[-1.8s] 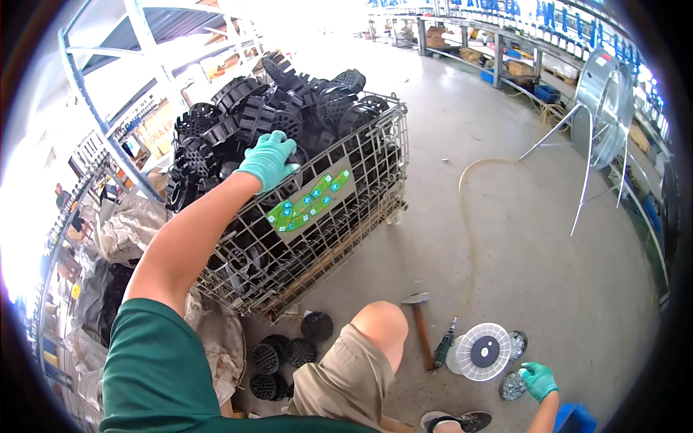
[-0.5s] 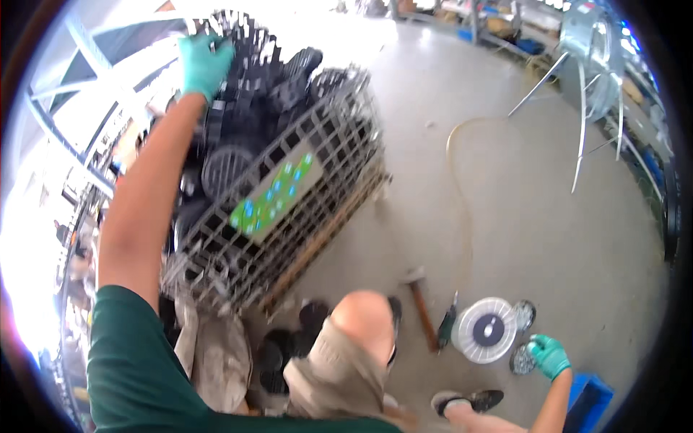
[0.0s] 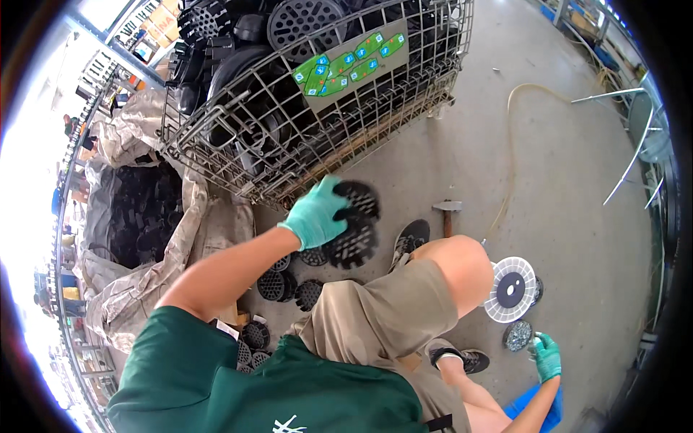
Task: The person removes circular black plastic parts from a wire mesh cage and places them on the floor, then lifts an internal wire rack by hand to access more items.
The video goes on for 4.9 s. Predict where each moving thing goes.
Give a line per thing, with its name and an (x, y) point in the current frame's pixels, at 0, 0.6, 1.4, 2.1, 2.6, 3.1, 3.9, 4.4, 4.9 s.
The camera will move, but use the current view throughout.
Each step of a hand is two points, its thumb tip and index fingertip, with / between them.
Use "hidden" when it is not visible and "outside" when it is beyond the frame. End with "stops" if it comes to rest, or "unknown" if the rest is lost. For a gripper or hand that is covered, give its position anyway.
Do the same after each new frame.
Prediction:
bunch of black perforated plastic parts: (352, 223) (306, 274) (289, 252) (289, 252) hidden hidden hidden hidden hidden
round black perforated plastic part: hidden (206, 27) outside outside (284, 260) (262, 252) (262, 252) hidden hidden
round black perforated plastic part: hidden hidden hidden (211, 53) (211, 53) (211, 53) (205, 70) (223, 213) (271, 247)
left hand: (339, 222)/(344, 204) (299, 266)/(293, 243) (240, 15)/outside outside (295, 273)/(281, 253) (267, 267)/(266, 253) (212, 45)/(200, 43) (226, 216)/(214, 178) (279, 262)/(274, 248)
right hand: (537, 340)/(535, 334) (533, 334)/(533, 329) (533, 312)/(534, 308) (536, 308)/(537, 302) (540, 324)/(538, 319) (536, 326)/(535, 322) (538, 315)/(538, 310) (538, 310)/(537, 304) (537, 320)/(537, 315)

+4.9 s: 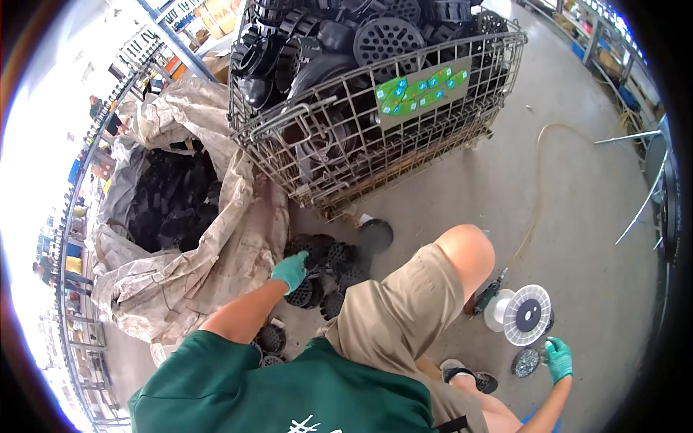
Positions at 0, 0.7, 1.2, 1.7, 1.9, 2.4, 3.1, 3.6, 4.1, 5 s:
round black perforated plastic part: (260, 56) (290, 63) (259, 67) (317, 255) (335, 255) hidden hidden hidden hidden hidden
large round black perforated plastic part: (388, 44) (388, 44) (388, 44) (388, 44) (388, 44) (388, 44) (388, 44) (381, 50) (384, 48) (380, 170)
left hand: (308, 269)/(304, 255) (323, 52)/(317, 57) (221, 50)/(247, 50) (334, 267)/(324, 263) (337, 269)/(337, 264) (415, 172)/(419, 160) (414, 45)/(413, 27) (395, 50)/(411, 44) (395, 48)/(406, 25) (367, 194)/(338, 137)

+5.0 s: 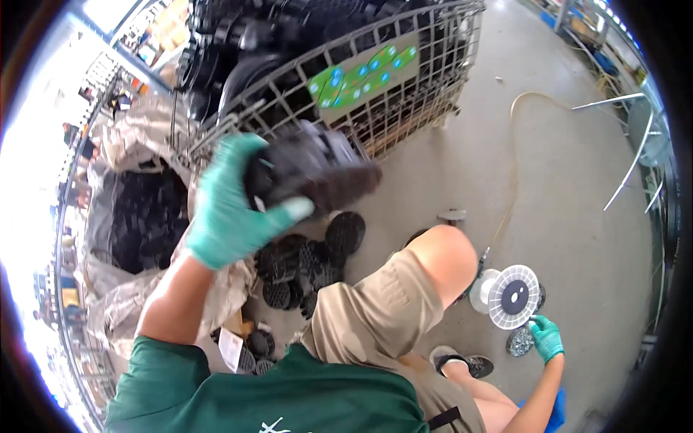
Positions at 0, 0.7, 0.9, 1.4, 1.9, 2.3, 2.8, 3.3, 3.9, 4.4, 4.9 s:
large round black perforated plastic part: (312, 173) (325, 247) (325, 247) (325, 247) (325, 247) hidden hidden hidden hidden hidden hidden
round black slotted plastic part: hidden hidden hidden (321, 48) (313, 43) (322, 247) (299, 256) (293, 258) (293, 258) hidden hidden
round black perforated plastic part: outside outside outside outside outside outside outside (302, 0) (311, 4) (314, 188) (285, 275)
left hand: (300, 201)/(263, 145) (333, 229)/(332, 217) (372, 44)/(379, 30) (335, 49)/(339, 43) (270, 67)/(267, 62) (320, 253)/(315, 243) (307, 269)/(305, 252) (318, 34)/(311, 3) (310, 18)/(295, 1) (299, 215)/(289, 190) (298, 294)/(291, 277)

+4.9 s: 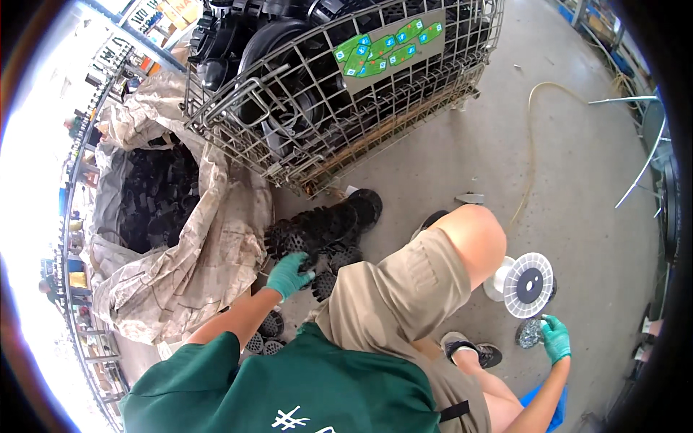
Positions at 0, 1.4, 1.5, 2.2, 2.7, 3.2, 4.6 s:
round black perforated plastic part: hidden (319, 200) (311, 233) (329, 230) stops
round black slotted plastic part: hidden hidden hidden hidden outside (297, 172) hidden
left hand: (312, 271)/(306, 254) (291, 173)/(288, 151) (292, 219)/(287, 204) (393, 40)/(402, 25) outside (283, 190)/(282, 183) outside

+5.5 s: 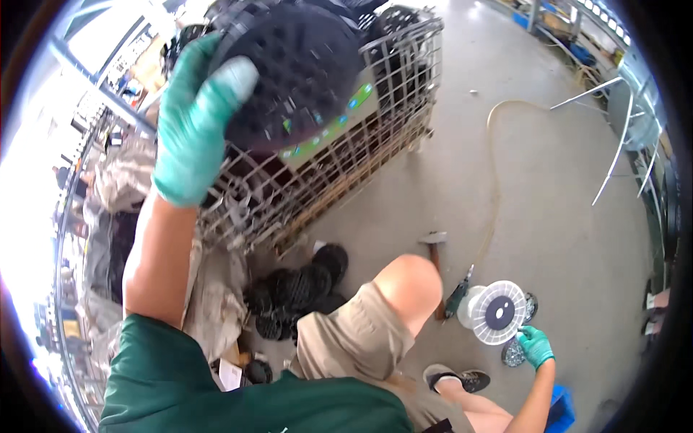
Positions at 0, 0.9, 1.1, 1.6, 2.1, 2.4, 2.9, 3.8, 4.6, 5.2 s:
round black perforated plastic part: (288, 76) (360, 247) stops
cluster of black perforated plastic parts: hidden hidden hidden (335, 38) (335, 42) (302, 19) (291, 57) (296, 163) (367, 285) (348, 286)
left hand: (252, 68)/(243, 38) (351, 268)/(365, 258) (361, 270)/(369, 255) (337, 46)/(329, 33) (322, 58)/(306, 39) (292, 28)/(281, 16) (284, 67)/(270, 46) (290, 231)/(289, 204) (337, 291)/(345, 285) (347, 292)/(355, 289)
right hand: (518, 334)/(519, 328) (516, 366)/(519, 362) (518, 353)/(520, 348) (517, 329)/(520, 324) (522, 329)/(525, 325) (523, 327)/(525, 323) (527, 340)/(528, 333) (528, 341)/(529, 334) (528, 353)/(529, 348) (521, 348)/(523, 342)

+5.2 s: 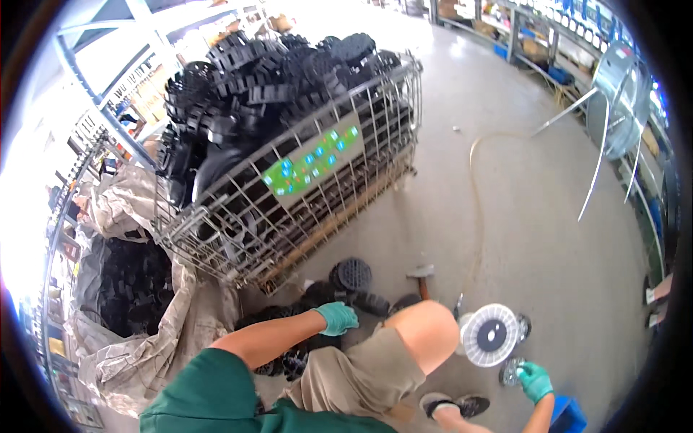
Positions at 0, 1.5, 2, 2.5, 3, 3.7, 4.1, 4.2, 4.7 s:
round black slotted plastic part: hidden (322, 77) (379, 253) stops
round black perforated plastic part: hidden hidden hidden (335, 83) (340, 83) (421, 200) (369, 268) (382, 262) (382, 262)
left hand: (343, 327)/(351, 324) (319, 79)/(310, 61) (376, 269)/(379, 256) (374, 288)/(378, 279) (323, 94)/(336, 91) (397, 208)/(381, 192) (360, 293)/(365, 279) (370, 282)/(375, 265) (367, 63)/(356, 55)
right hand: (519, 370)/(520, 365) (519, 365)/(522, 359) (521, 384)/(523, 378) (521, 364)/(523, 359) (519, 362)/(522, 357) (524, 363)/(527, 357) (523, 371)/(526, 365) (522, 367)/(524, 361) (522, 352)/(526, 346)

